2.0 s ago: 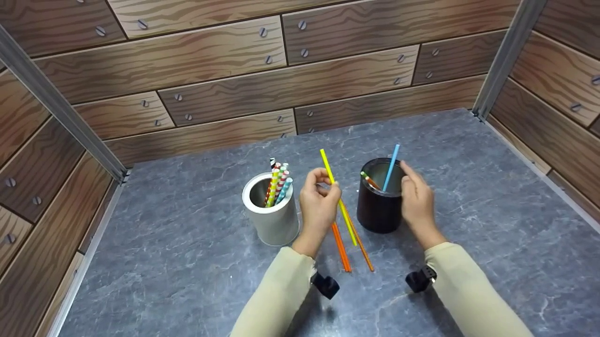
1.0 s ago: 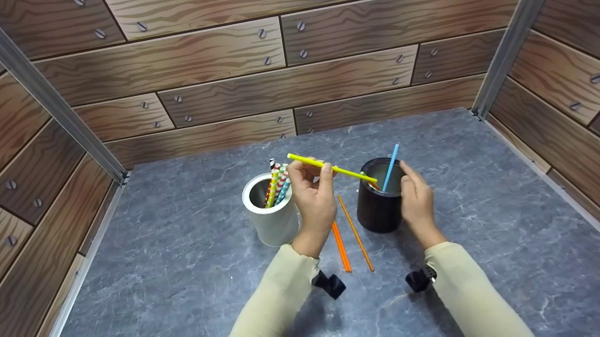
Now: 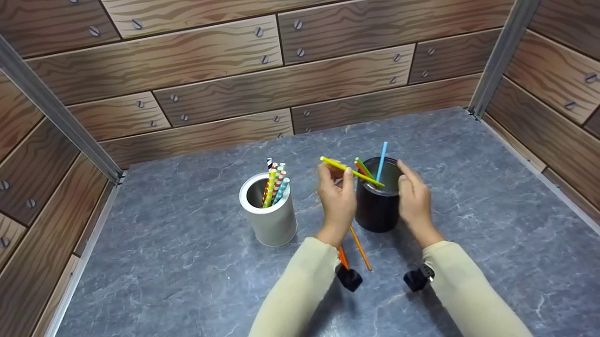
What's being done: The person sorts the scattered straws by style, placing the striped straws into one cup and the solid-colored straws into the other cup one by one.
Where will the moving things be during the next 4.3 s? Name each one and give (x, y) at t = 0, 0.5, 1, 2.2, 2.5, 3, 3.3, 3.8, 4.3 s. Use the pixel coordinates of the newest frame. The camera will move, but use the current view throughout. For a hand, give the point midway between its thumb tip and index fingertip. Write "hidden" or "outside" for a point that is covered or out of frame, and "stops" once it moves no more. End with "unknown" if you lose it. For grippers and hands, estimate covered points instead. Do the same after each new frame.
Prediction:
yellow straw: (353, 172) (365, 178) (370, 181) stops
orange straw: (341, 255) (341, 255) (341, 255) (341, 255) (341, 255) (341, 255) (341, 255) (329, 235) (328, 234)
left hand: (353, 172) (366, 178) (367, 181) (331, 209) (332, 214) (337, 216) (336, 220) (340, 220) (333, 220)

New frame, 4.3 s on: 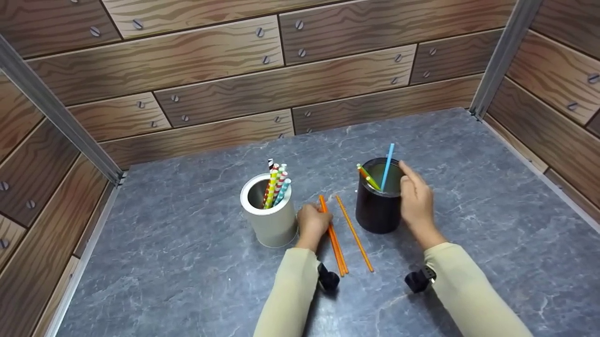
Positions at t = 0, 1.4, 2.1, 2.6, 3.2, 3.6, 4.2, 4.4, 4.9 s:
orange straw: (332, 236) (336, 222) (343, 199) (340, 182) (338, 172) (340, 172) (360, 178) stops
left hand: (334, 221) (332, 204) (339, 188) (336, 174) (332, 170) (337, 172) (363, 179) (368, 181) (373, 185)

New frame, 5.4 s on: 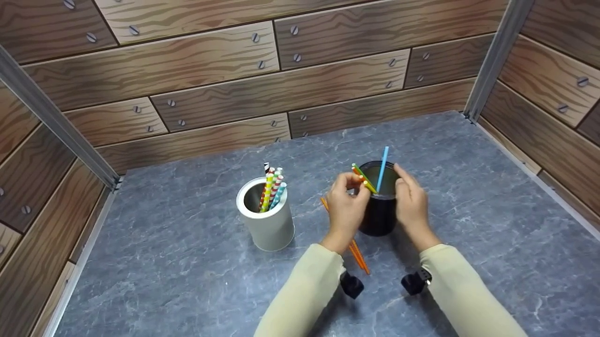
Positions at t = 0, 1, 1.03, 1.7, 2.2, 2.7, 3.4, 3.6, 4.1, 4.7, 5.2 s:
orange straw: (351, 245) (351, 245) (351, 245) (351, 245) (351, 245) (331, 236) (331, 245) (331, 242) (330, 238) (333, 241) (322, 231)
left hand: (368, 187) (347, 204) (346, 204) (336, 218) (336, 216) (332, 222) (340, 219) (340, 220) (337, 221) (334, 221) (331, 215)

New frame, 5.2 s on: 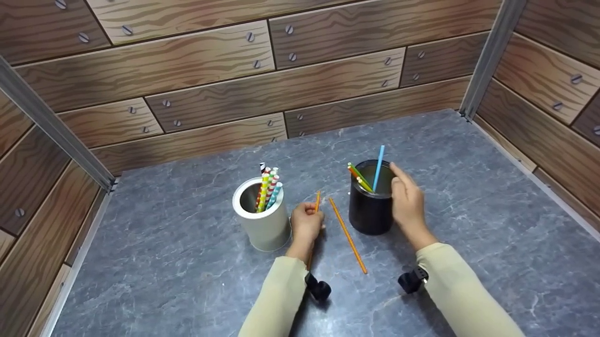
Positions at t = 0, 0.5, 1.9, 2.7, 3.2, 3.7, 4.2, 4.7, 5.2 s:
orange straw: (314, 230) (317, 215) (330, 163) (329, 164) (336, 164) (358, 175) (361, 179) (364, 171) (359, 169)
left hand: (328, 214) (332, 195) (342, 168) (325, 157) (335, 159) (361, 173) (368, 180) (378, 184) (379, 182)

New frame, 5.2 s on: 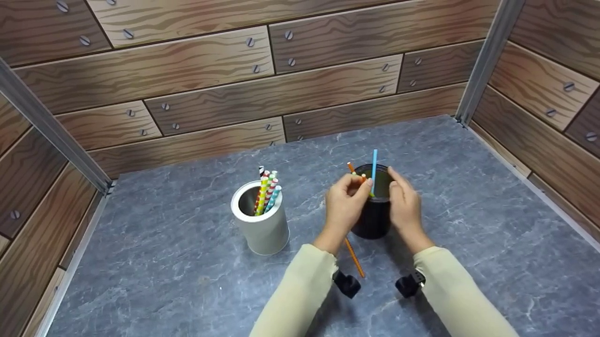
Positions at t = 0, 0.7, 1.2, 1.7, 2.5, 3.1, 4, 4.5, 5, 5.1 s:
orange straw: (349, 244) (349, 244) (349, 244) (349, 244) (349, 244) (338, 240) (334, 241) (327, 237) (328, 223) (327, 219)
left hand: (377, 186) (368, 183) (352, 185) (338, 202) (342, 215) (338, 221) (337, 215) (328, 213) (325, 201) (325, 197)

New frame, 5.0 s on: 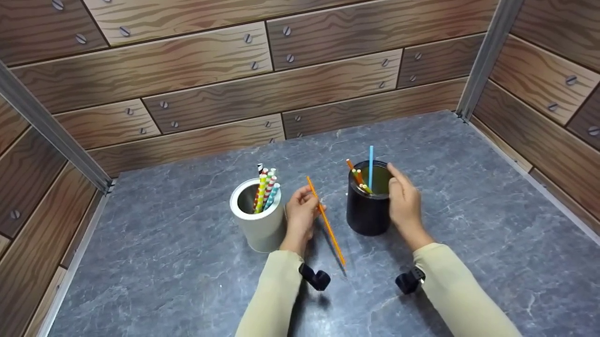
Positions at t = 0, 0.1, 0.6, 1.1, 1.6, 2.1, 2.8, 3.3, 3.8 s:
orange straw: (326, 221) (325, 216) (326, 192) (316, 170) (327, 170) (346, 177) (355, 177) (358, 178) (359, 181)
left hand: (325, 198) (324, 194) (324, 176) (310, 163) (321, 167) (346, 177) (362, 185) stops

